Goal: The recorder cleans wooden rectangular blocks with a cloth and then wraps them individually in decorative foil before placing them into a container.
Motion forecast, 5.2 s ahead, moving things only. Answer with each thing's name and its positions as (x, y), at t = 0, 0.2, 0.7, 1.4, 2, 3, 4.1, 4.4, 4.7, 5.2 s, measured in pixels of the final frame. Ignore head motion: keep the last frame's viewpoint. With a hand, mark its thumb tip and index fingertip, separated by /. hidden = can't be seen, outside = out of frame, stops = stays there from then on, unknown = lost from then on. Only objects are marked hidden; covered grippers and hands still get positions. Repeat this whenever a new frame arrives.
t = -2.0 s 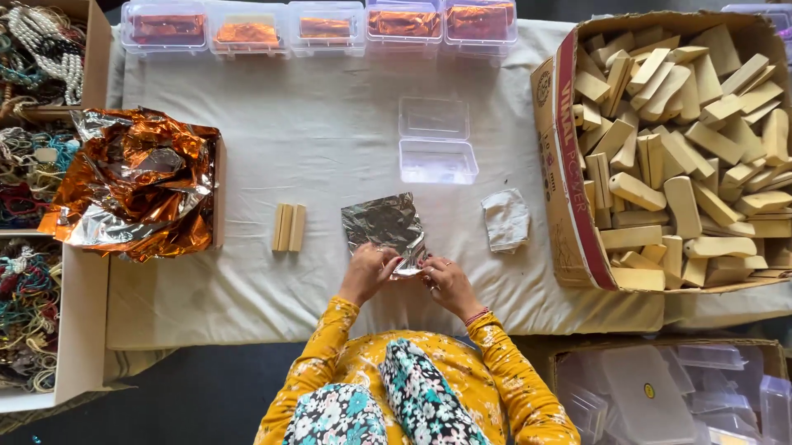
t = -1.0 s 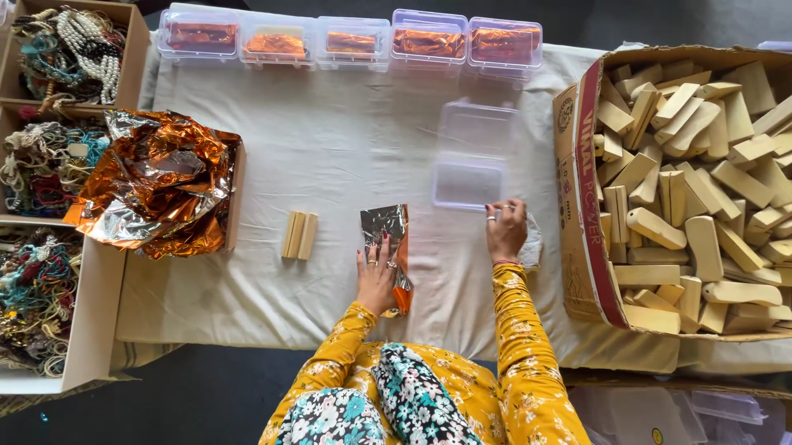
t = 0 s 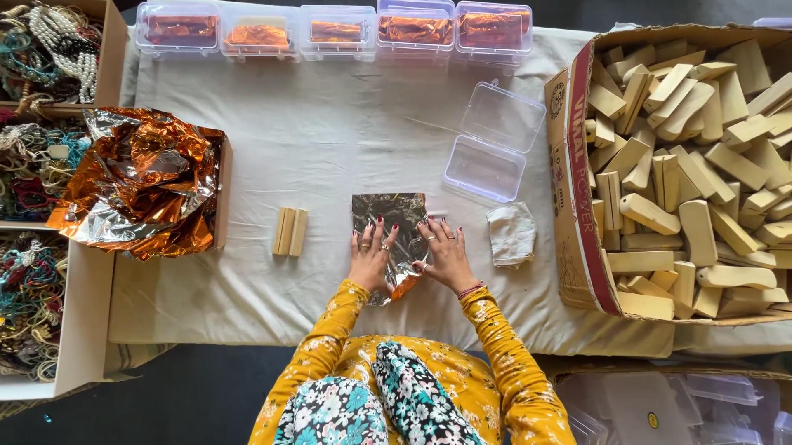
orange and silver foil sheet: (391, 242) (395, 237) (403, 236) (402, 241) (403, 242) (403, 229) (400, 228) (400, 228) (400, 228) (378, 229)
small stack of wooden blocks: (290, 231) (290, 231) (290, 231) (290, 231) (298, 231) (399, 233) stops
left hand: (391, 296)/(394, 226) (389, 286)/(395, 217) (424, 292)/(405, 228) (376, 259)/(332, 226) (309, 245)/(282, 225) (411, 247)/(394, 226) (398, 243)/(401, 235) (398, 242)/(400, 234) (402, 242)/(402, 237) (405, 275)/(357, 238)
right hand: (415, 266)/(420, 224) (418, 262)/(421, 220) (425, 256)/(433, 217) (402, 269)/(401, 224) (404, 268)/(403, 225) (405, 239)/(410, 230) (405, 249)/(407, 231) (397, 261)/(404, 228) (399, 259)/(404, 227) (399, 248)/(401, 221)

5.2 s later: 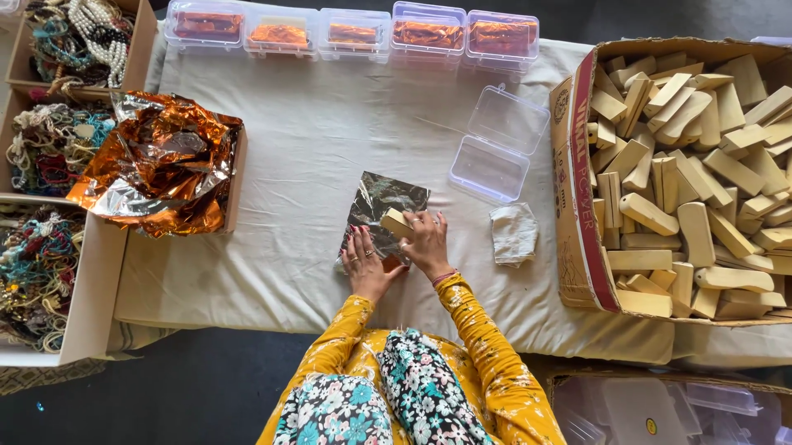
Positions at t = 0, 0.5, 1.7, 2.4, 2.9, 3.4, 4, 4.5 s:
orange and silver foil sheet: (384, 218) (390, 219) (387, 221) (395, 225) stops
small stack of wooden blocks: (398, 224) (383, 227) (382, 251) hidden hidden hidden hidden hidden
left hand: (408, 267)/(362, 228) (386, 284)/(376, 255) (378, 274)/(377, 268) (382, 242)/(379, 237) (379, 238)/(378, 232) (380, 236)/(378, 228) (380, 235)/(377, 227) (355, 233)/(359, 222)
right hand: (403, 238)/(405, 212) (393, 239)/(385, 214) (396, 258)/(384, 237) (412, 250)/(412, 240) (416, 242)/(415, 237) (420, 243)/(423, 237) (421, 244)/(423, 232) (395, 269)/(390, 245)

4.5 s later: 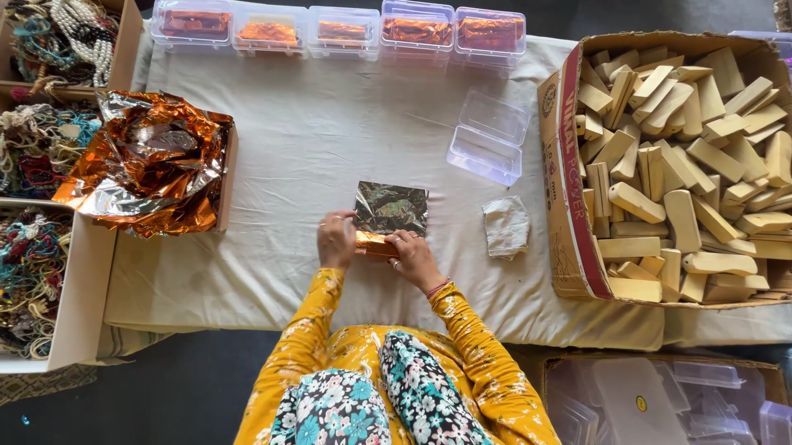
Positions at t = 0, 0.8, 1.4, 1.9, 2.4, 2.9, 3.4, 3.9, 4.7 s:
left hand: (351, 226)/(354, 215) (384, 258)/(382, 240) (381, 249)/(378, 234) (379, 246)/(372, 236) (379, 254)/(375, 233) (383, 260)/(383, 236) (378, 255)/(376, 229) (389, 246)/(387, 231) (383, 224)/(376, 209)
right hand: (391, 261)/(386, 237) (396, 254)/(393, 238) (395, 244)/(400, 233) (396, 243)/(403, 236) (394, 245)/(402, 237) (422, 223)/(430, 215) (401, 253)/(394, 233) (402, 245)/(396, 227) (396, 232)/(391, 213)

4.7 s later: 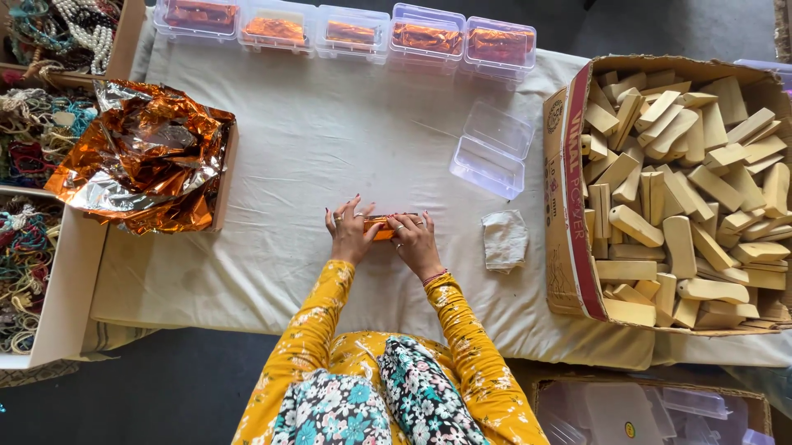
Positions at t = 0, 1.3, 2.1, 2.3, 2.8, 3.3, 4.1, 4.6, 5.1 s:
orange and silver foil sheet: (381, 227) (383, 234) (390, 241) (391, 243) (388, 248) (394, 234) (408, 247) (401, 246) (401, 245)
clear plastic hinged container: (489, 162) (489, 162) (489, 162) (489, 162) (490, 160) (407, 226) (403, 239) stops
left hand: (381, 228)/(374, 214) (377, 241)/(370, 218) (382, 256)/(388, 228) (379, 252)/(389, 224) (372, 262)/(374, 237) (379, 251)/(377, 224) (396, 264)/(397, 230) (386, 273)/(367, 244) (381, 269)/(368, 242)
right hand: (394, 238)/(389, 218) (393, 250)/(393, 227) (395, 253)/(398, 231) (395, 255)/(396, 234) (475, 188)/(500, 161) (412, 266)/(397, 256) (422, 268)/(423, 245) (423, 265)/(432, 248) (432, 259)/(438, 239)

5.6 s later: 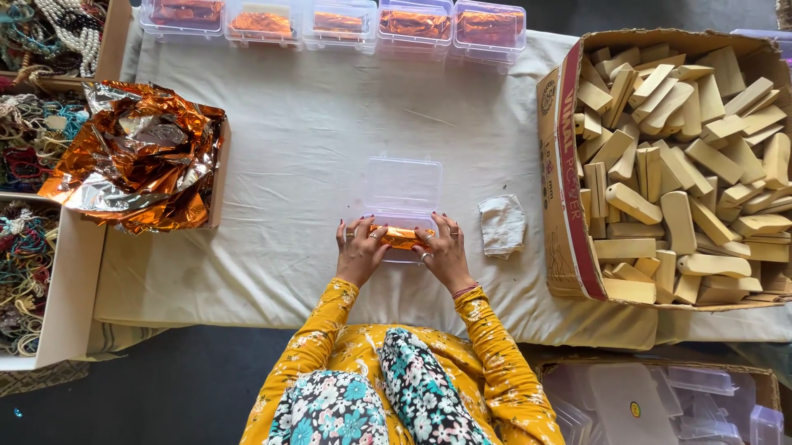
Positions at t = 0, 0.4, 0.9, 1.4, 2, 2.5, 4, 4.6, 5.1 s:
orange and silver foil sheet: (401, 237) (400, 240) (395, 246) (395, 246) (395, 246) (395, 246) (404, 245) (345, 89) (344, 20)
clear plastic hinged container: (401, 234) (401, 234) (398, 238) (398, 242) (401, 246) (389, 242) (402, 240) (339, 81) (341, 14)
small white cloth: (501, 225) (501, 225) (501, 225) (501, 225) (500, 221) (418, 223) (444, 225) (510, 218) (510, 218)
left hand: (388, 247)/(385, 228) (385, 250)/(384, 228) (392, 271)/(359, 229) (366, 249)/(337, 219) (389, 274)/(373, 233) (400, 270)/(374, 235) (388, 254)/(366, 227) (311, 98)/(304, 89) (308, 11)/(298, 11)
right hand: (416, 249)/(416, 230) (417, 251)/(416, 231) (435, 196)/(457, 177) (427, 251)/(426, 256) (490, 234)/(495, 223) (398, 260)/(392, 250) (450, 235)/(452, 220) (473, 229)/(480, 216) (447, 234)/(453, 214)

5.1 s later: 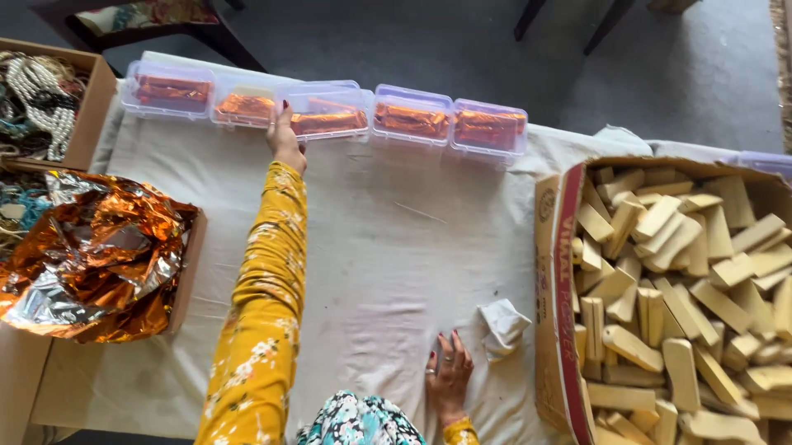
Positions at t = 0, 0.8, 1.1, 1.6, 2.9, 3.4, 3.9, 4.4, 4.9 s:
pair of wooden blocks: hidden hidden hidden hidden (649, 310) (388, 418) (383, 431) (360, 412) outside
single wooden block: hidden hidden hidden hidden hidden (404, 425) (413, 415) (715, 403) hidden
left hand: (288, 105)/(278, 100) (304, 113)/(285, 110) (297, 121)/(266, 131) (396, 403)/(382, 356) (402, 432)/(401, 406) (404, 423)/(407, 397) (384, 432)/(398, 399) (360, 405)/(366, 382) (389, 432)/(406, 421)
right hand: (434, 356)/(441, 336) (432, 352)/(440, 332) (432, 353)/(439, 333) (436, 360)/(442, 341) (612, 326)/(660, 320) outside/(414, 423) (410, 432)/(415, 400) (674, 405)/(697, 405) outside/(393, 408)

